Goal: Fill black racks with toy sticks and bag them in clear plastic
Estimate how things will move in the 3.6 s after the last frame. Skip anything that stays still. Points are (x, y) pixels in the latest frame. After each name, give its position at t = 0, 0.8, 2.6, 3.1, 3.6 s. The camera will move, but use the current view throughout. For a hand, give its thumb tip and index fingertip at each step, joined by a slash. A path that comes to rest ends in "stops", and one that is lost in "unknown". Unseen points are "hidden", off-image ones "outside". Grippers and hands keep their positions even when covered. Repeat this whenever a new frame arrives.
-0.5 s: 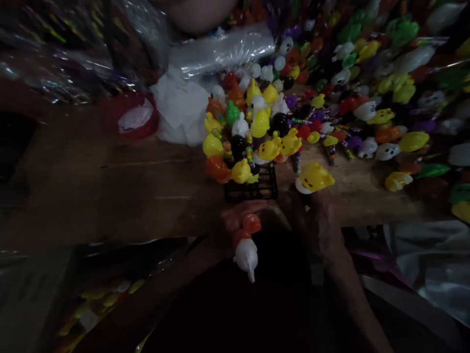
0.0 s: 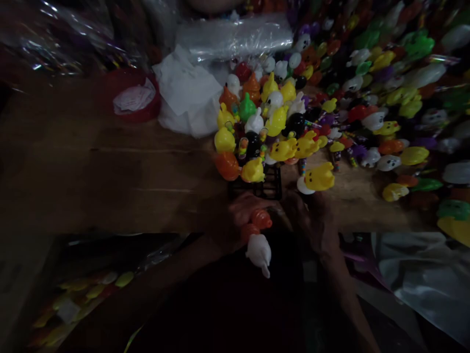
bunch of white and orange toy sticks: (257, 240) (248, 236) hidden (227, 247) (315, 208)
yellow animal toy stick with white ball: (317, 178) (285, 177) (271, 179) (266, 174) (277, 172)
right hand: (290, 195)/(289, 195) (267, 185)/(268, 191) (265, 182)/(261, 189) (256, 183)/(257, 187) (367, 149)/(355, 148)

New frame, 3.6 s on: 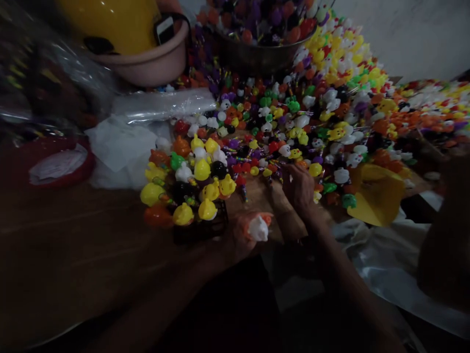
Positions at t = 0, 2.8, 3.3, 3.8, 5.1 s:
bunch of white and orange toy sticks: (257, 227) hidden hidden (163, 256) (223, 226)
small yellow and black toy stick: hidden (236, 203) (226, 208) (220, 207) (262, 180)
right hand: (282, 171)/(276, 171) (251, 221)/(246, 212) (229, 206)/(231, 207) (219, 200)/(215, 201) (278, 182)/(279, 188)

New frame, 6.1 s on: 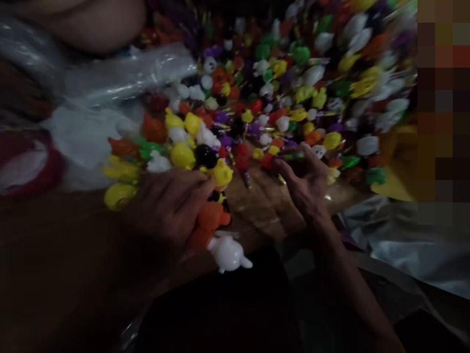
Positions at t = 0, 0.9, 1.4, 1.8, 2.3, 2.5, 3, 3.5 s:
bunch of white and orange toy sticks: hidden outside (230, 267) (237, 263) (241, 263) (238, 260) hidden hidden
right hand: (265, 158)/(268, 155) (252, 198)/(248, 193) (260, 152)/(252, 152) (221, 120)/(216, 120) (213, 99)/(213, 98) (232, 93)/(235, 99) (283, 57)/(281, 58) (276, 51)/(274, 61)

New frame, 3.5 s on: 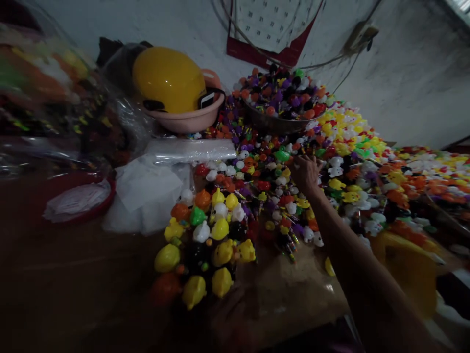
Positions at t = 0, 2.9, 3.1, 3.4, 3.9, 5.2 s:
black rack of toy sticks: (208, 267) (208, 267) (208, 267) (208, 267) (226, 258) (221, 259)
green toy stick: (283, 156) hidden (245, 276) (257, 247) stops
left hand: (233, 314)/(245, 303) (258, 321)/(272, 288) outside outside/(215, 324) (228, 326)/(241, 309) (191, 346)/(209, 319)

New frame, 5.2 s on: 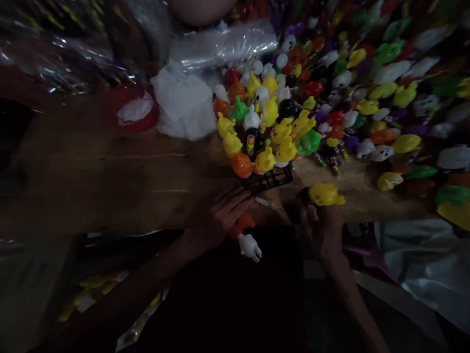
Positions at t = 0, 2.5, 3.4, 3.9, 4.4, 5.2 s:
bunch of white and orange toy sticks: (245, 237) (197, 207) (286, 218) (295, 214) (280, 239) (257, 215)
yellow animal toy stick: (325, 195) (239, 162) (243, 169) stops
left hand: (241, 211)/(253, 200) (218, 209)/(231, 199) (292, 212)/(300, 206) (302, 207)/(308, 201) (282, 222)/(289, 212) (249, 206)/(253, 196)
right hand: (299, 202)/(298, 197) (238, 181)/(242, 182) (332, 152)/(333, 143) (344, 109)/(336, 102) unknown

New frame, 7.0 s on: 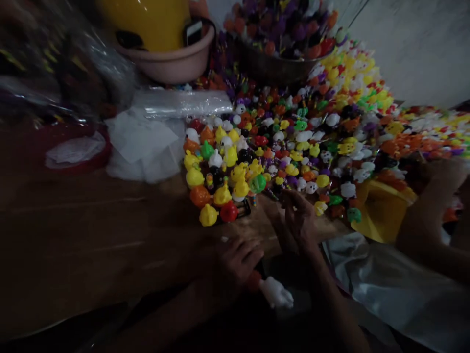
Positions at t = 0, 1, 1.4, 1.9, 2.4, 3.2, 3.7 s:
bunch of white and orange toy sticks: (270, 289) (240, 258) (235, 262) (235, 261) (234, 262) (229, 253) (251, 265)
yellow toy stick with purple ball: hidden (248, 219) (258, 214) (243, 211) (230, 212) (207, 215) (207, 215)
left hand: (249, 258)/(258, 247) (229, 248)/(232, 233) (225, 251)/(228, 235) (220, 246)/(223, 236) (221, 252)/(224, 239) (225, 250)/(223, 226) (243, 253)/(250, 238)
right hand: (283, 196)/(276, 193) (260, 226)/(263, 223) (261, 228)/(258, 225) (228, 219)/(230, 222) (225, 221)/(224, 218) (277, 199)/(271, 194) (274, 167)/(269, 170)

